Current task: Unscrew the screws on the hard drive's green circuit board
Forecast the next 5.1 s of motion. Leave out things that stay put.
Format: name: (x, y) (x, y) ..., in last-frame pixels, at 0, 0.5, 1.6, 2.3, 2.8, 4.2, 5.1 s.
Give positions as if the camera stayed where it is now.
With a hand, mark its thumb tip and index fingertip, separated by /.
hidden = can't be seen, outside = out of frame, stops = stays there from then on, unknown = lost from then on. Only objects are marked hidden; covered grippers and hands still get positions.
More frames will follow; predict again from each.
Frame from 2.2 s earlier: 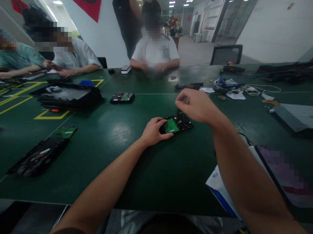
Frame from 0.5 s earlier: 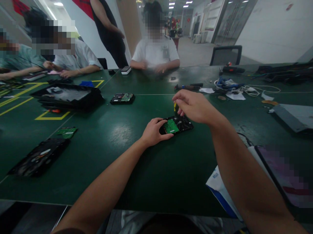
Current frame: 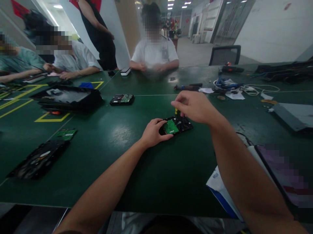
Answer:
right hand: (173, 103)/(175, 105) (174, 105)/(179, 105) (174, 106)/(176, 105) (171, 103)/(173, 101) (173, 102)/(173, 100) (175, 102)/(173, 99) (170, 103)/(175, 107)

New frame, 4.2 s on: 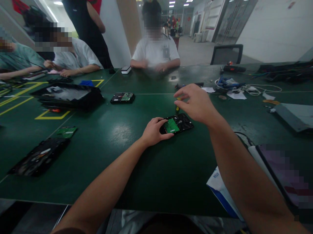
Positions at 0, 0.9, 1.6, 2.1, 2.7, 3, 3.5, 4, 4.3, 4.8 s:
yellow and black screwdriver: (178, 109) (181, 109) (184, 104) (183, 105) stops
right hand: (177, 101)/(175, 98) (172, 102)/(177, 106) (176, 103)/(183, 100) (177, 105)/(183, 104) (175, 107)/(181, 107) (179, 112)/(178, 109) (179, 110)/(179, 108) (180, 111)/(176, 107) (180, 110)/(177, 107) (180, 109)/(178, 104)

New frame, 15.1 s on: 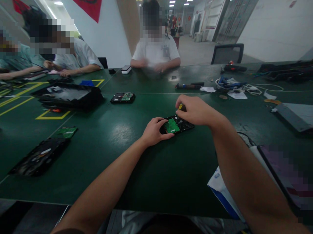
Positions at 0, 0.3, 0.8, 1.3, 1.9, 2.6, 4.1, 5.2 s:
right hand: (179, 111)/(177, 108) (176, 109)/(179, 107) (178, 109)/(180, 106) (180, 110)/(177, 105) (178, 109)/(178, 102) (179, 111)/(174, 103) (175, 95)/(174, 106) (175, 94)/(173, 100)

